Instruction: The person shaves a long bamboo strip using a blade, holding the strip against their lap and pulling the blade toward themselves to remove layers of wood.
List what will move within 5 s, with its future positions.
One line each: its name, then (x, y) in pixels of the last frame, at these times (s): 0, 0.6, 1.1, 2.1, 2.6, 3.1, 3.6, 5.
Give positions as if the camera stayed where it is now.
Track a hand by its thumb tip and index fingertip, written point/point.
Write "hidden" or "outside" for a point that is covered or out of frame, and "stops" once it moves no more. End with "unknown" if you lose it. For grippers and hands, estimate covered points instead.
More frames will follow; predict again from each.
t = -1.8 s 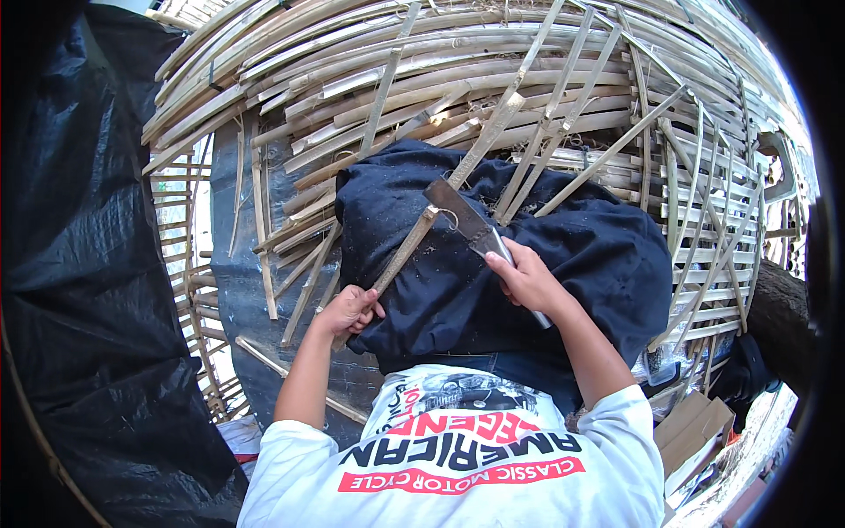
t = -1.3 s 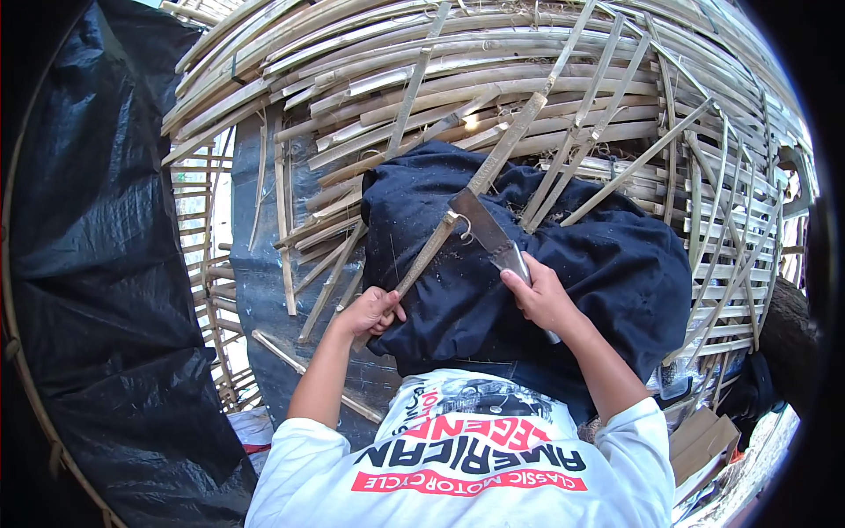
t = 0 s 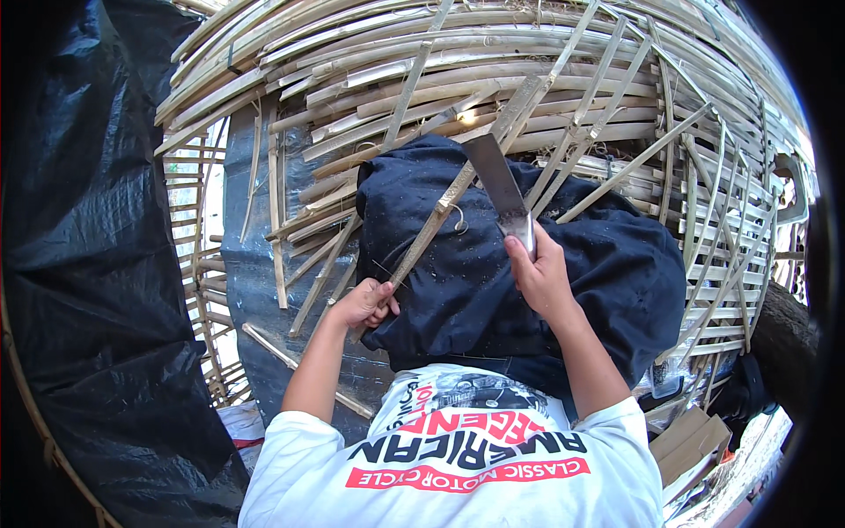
metal-handled cleaver knife: (512, 215) (487, 240) (481, 240) (487, 240) (492, 241) (483, 246) (573, 223) (656, 268)
long bamboo strip: (459, 187) (458, 193) (455, 189) (450, 181) (445, 178) (443, 177) (503, 166) (612, 228)
right hand: (505, 242)/(507, 247) (488, 251)/(491, 266) (482, 251)/(487, 265) (486, 254)/(491, 270) (492, 249)/(487, 277) (488, 250)/(485, 284) (522, 254)/(525, 232) (608, 278)/(625, 273)

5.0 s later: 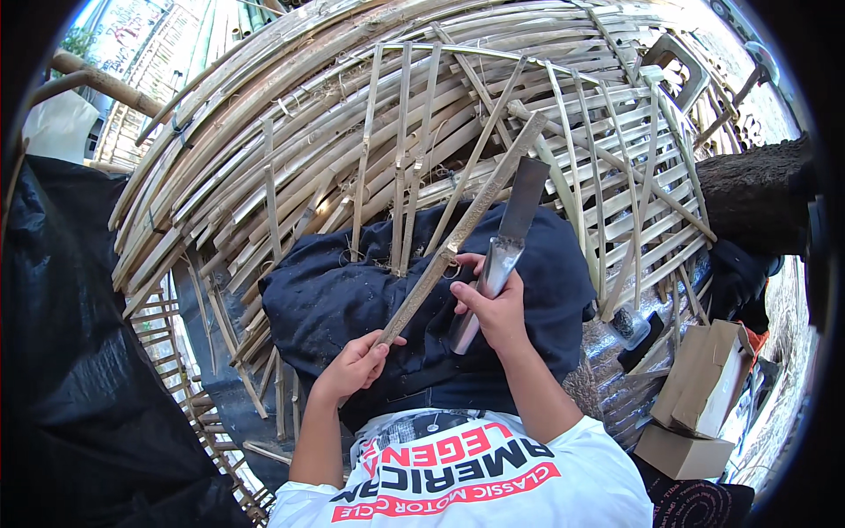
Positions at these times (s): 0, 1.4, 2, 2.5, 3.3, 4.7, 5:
metal-handled cleaver knife: (506, 247) (498, 213) (422, 248) (414, 244) (390, 289) (388, 266) (382, 272)
long bamboo strip: (459, 236) (392, 279) (379, 292) (376, 284) (365, 282) (356, 274) (352, 272)
left hand: (387, 344)/(402, 341) (332, 379)/(336, 399) (336, 374)/(332, 389) (335, 373)/(331, 387) (330, 372)/(331, 389) (321, 366)/(324, 391) (321, 363)/(325, 390)
right hand: (456, 284)/(476, 269) (474, 258)/(486, 241) (429, 279)/(437, 257) (421, 281)/(427, 261) (414, 301)/(412, 284) (415, 259)/(416, 252) (409, 263)/(410, 257)

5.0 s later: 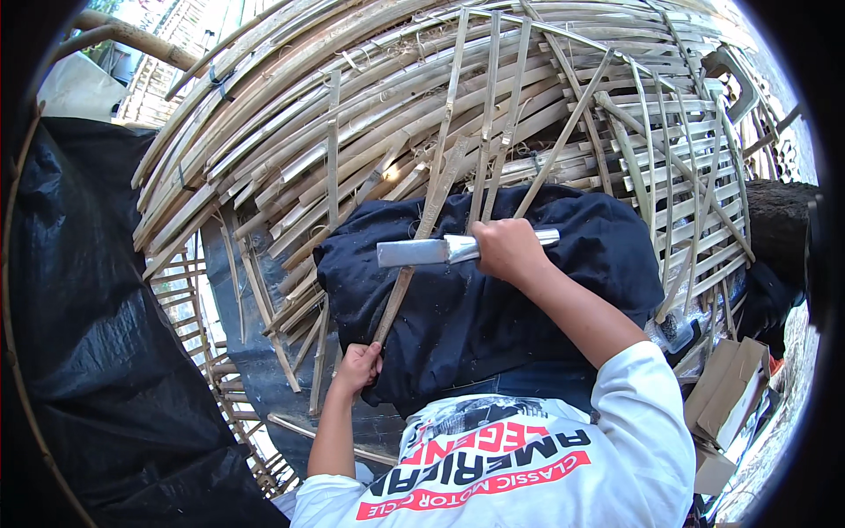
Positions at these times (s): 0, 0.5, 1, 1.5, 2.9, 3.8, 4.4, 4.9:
metal-handled cleaver knife: (458, 248) (499, 170) (506, 191) (469, 229) (520, 173) (495, 212) (496, 216) (512, 196)
long bamboo strip: (417, 244) (416, 248) (414, 233) (419, 242) (424, 261) (410, 260) (412, 265) (421, 258)
right hand: (488, 242)/(489, 236) (506, 195)/(513, 187) (532, 194)/(538, 180) (464, 246)/(495, 230) (514, 189)/(545, 178) (503, 208)/(504, 224) (505, 216)/(508, 219) (512, 205)/(513, 213)

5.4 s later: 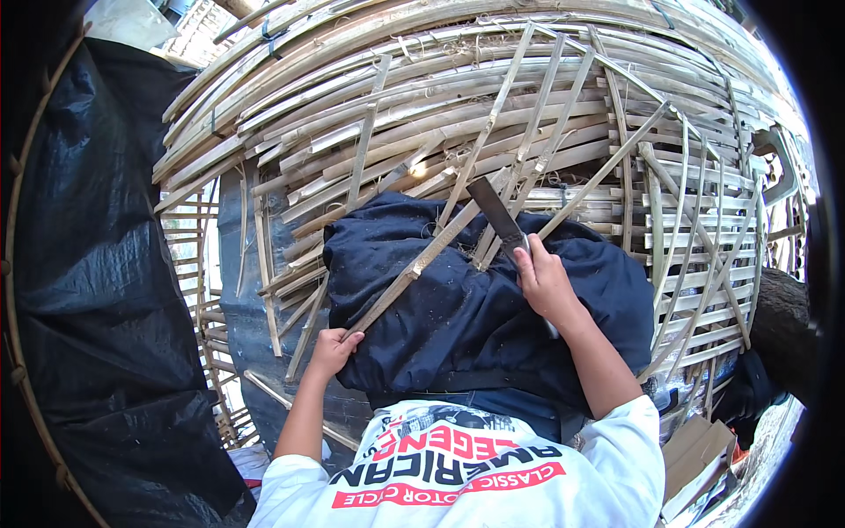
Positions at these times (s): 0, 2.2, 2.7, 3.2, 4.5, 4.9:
metal-handled cleaver knife: (515, 246) (496, 216) (494, 215) (454, 258) (445, 263) (453, 253)
long bamboo strip: (426, 257) (427, 243) (424, 243) (421, 239) (405, 229) (406, 229)
left hand: (361, 333)/(354, 347) (362, 323)/(349, 347) (361, 323)/(349, 347) (361, 319)/(349, 345) stops
right hand: (520, 245)/(522, 250) (497, 226)/(503, 230) (495, 217)/(502, 224) (458, 261)/(469, 258) (450, 264)/(458, 266) (450, 258)/(457, 264)

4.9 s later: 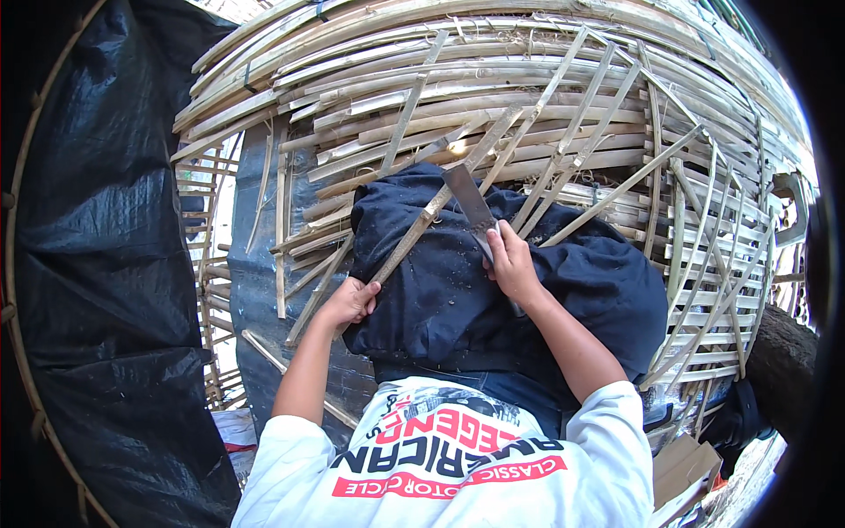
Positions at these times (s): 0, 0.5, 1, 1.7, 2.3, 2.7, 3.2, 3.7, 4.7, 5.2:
metal-handled cleaver knife: (485, 231) (477, 243) (529, 214) (559, 233) (533, 245) (535, 248) (614, 234) (632, 208) (482, 211) (485, 219)
long bamboo strip: (438, 202) (436, 203) (422, 167) (547, 219) (398, 116) (345, 161) (443, 240) (473, 257) (452, 229) (453, 229)
left hand: (379, 280)/(365, 311) (378, 280)/(364, 310) (397, 258)/(405, 288) (500, 287)/(498, 295) (464, 240)/(477, 268) (443, 209)/(473, 229) (361, 297)/(339, 268) (367, 312)/(345, 317) (396, 322)/(386, 329) (398, 319)/(389, 327)
right hand: (482, 235)/(487, 243) (476, 244)/(485, 248) (521, 218)/(520, 226) (521, 239)/(534, 232) (505, 263)/(521, 249) (498, 278)/(506, 261) (580, 258)/(594, 240) (601, 213)/(612, 204) (497, 214)/(486, 198) (498, 217)/(485, 201)

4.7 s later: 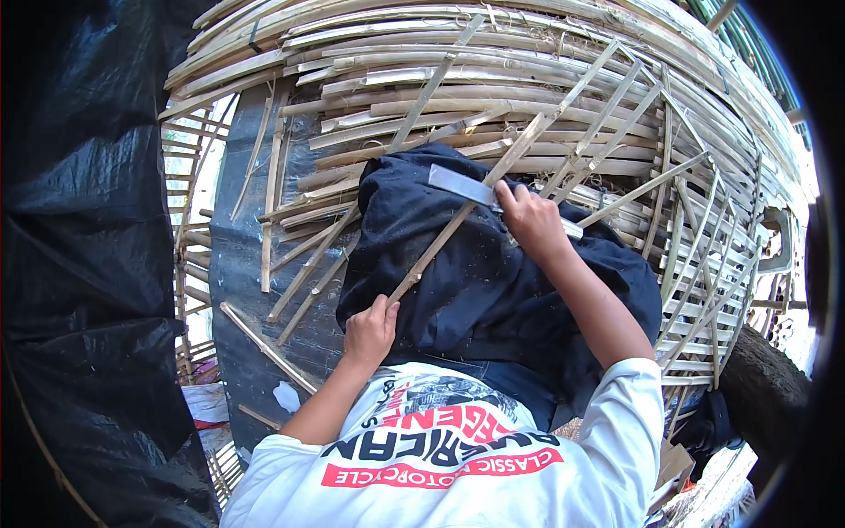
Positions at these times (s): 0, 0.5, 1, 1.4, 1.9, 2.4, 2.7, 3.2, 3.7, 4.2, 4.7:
metal-handled cleaver knife: (496, 199) (500, 208) (521, 197) (509, 220) (546, 144) (523, 189) (612, 137) (487, 217) (603, 135) (483, 221) (526, 160)
long bamboo strip: (463, 214) (465, 213) (466, 203) (468, 205) (463, 203) (477, 203) (484, 194) (468, 196) (473, 200) (475, 192) (462, 185)
left hand: (397, 304)/(386, 311) (400, 301)/(389, 309) (408, 295)/(396, 305) (409, 298)/(398, 306) (409, 296)/(399, 304) (412, 296)/(400, 303) (409, 293)/(398, 301) (398, 295)/(388, 303) (402, 296)/(391, 304) (395, 289)/(388, 305) (393, 279)/(387, 304)
right hand: (511, 205)/(504, 187) (512, 208)/(502, 190) (537, 203)/(532, 188) (519, 227)/(524, 213) (563, 155)/(566, 151) (545, 176)/(548, 174) (616, 152)/(625, 146) (505, 227)/(509, 216) (608, 150)/(613, 152) (500, 228)/(504, 213) (533, 175)/(538, 166)

